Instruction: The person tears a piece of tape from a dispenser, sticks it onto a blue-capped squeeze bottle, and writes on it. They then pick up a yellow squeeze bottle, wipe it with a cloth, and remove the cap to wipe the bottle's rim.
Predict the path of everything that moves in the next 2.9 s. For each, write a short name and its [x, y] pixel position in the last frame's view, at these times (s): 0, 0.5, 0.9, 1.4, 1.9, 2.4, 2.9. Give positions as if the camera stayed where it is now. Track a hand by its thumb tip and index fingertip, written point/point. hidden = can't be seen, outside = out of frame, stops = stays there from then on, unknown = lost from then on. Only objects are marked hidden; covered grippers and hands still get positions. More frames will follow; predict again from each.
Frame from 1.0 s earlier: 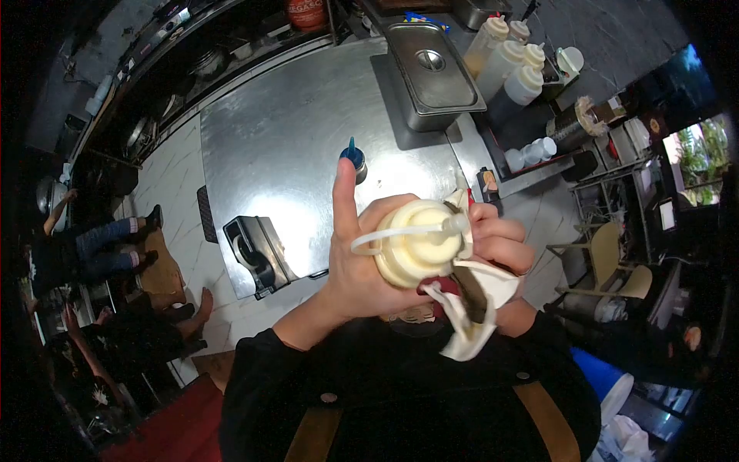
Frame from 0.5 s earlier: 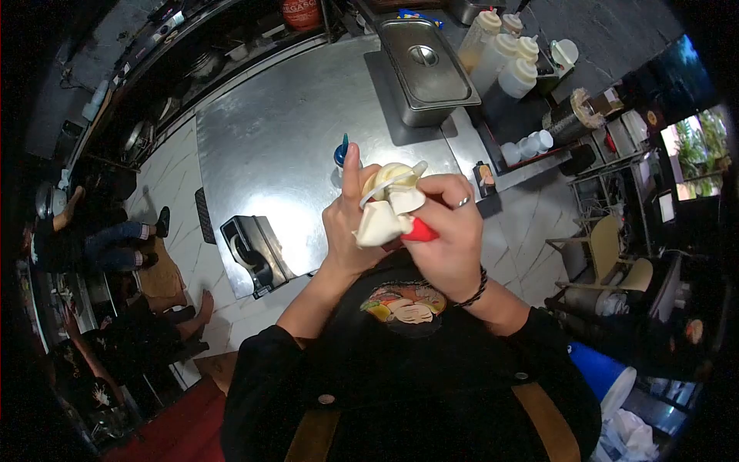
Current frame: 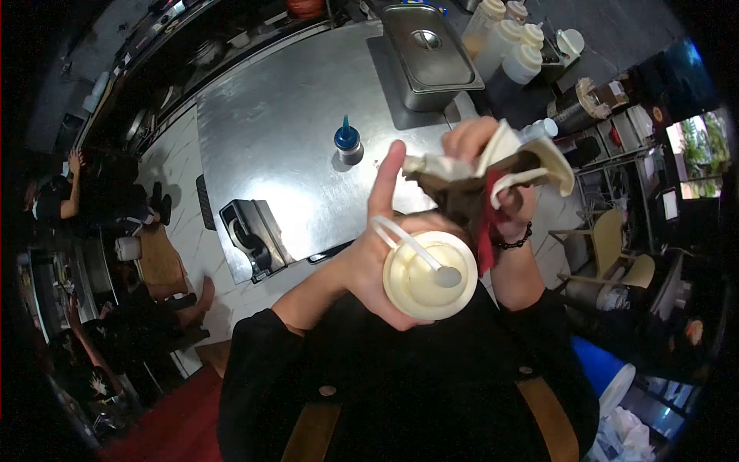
pale yellow squeeze bottle: [428, 275] [429, 280] [444, 288] [430, 263] [433, 238] [437, 254] [431, 262]
cream, red and brown cloth: [483, 185] [492, 252] [499, 283] [526, 253] [455, 286] [472, 289] [482, 280]
left hand: [432, 315]/[379, 142] [433, 320]/[402, 157] [450, 324]/[415, 171] [458, 299]/[350, 167] [464, 282]/[387, 178] [466, 293]/[384, 175] [454, 298]/[382, 174]
right hand: [483, 199]/[465, 157] [472, 287]/[469, 248] [460, 298]/[476, 287] [589, 249]/[559, 210] [425, 307]/[440, 281] [439, 307]/[459, 286] [453, 293]/[473, 257]

